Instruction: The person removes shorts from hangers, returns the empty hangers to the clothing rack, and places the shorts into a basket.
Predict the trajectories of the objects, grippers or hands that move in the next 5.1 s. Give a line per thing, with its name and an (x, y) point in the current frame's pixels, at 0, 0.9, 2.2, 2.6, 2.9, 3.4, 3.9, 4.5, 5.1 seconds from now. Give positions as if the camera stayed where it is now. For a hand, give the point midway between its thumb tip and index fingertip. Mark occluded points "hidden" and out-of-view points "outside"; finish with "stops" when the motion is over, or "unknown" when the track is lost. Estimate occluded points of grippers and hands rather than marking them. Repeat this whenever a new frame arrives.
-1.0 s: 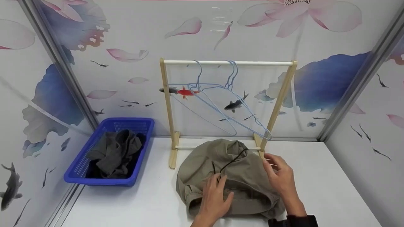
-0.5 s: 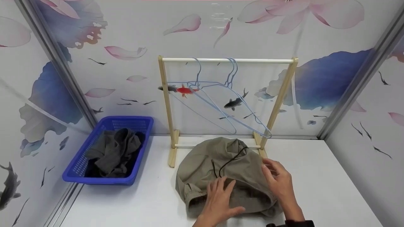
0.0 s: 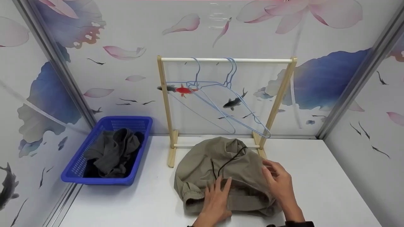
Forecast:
khaki drawstring shorts: (225, 177) (220, 181) (220, 180) (217, 180) (215, 181) (208, 184) (202, 187) (197, 188) (190, 184)
left hand: (234, 193) (212, 192) (233, 169) (232, 172) (230, 175) (220, 178) (208, 177) (196, 177) (184, 169)
right hand: (265, 164) (266, 168) (256, 178) (252, 180) (252, 181) (242, 182) (238, 183) (229, 183) (223, 183)

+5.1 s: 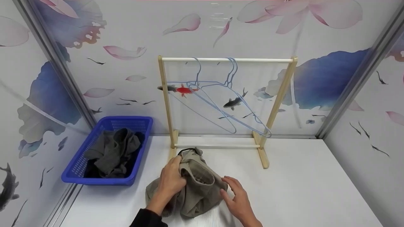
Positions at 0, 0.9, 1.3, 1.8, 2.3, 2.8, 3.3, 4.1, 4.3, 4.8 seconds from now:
khaki drawstring shorts: (191, 183) (182, 174) (175, 165) (161, 152) (144, 142) (122, 139) (119, 141) (118, 144) stops
left hand: (185, 169) (174, 161) (164, 155) (148, 142) (128, 132) (108, 132) (108, 139) (129, 142) (132, 144) (136, 149)
right hand: (224, 183) (217, 182) (215, 182) (215, 182) (214, 183) (213, 183) (213, 183) (208, 183) (206, 182) (201, 181)

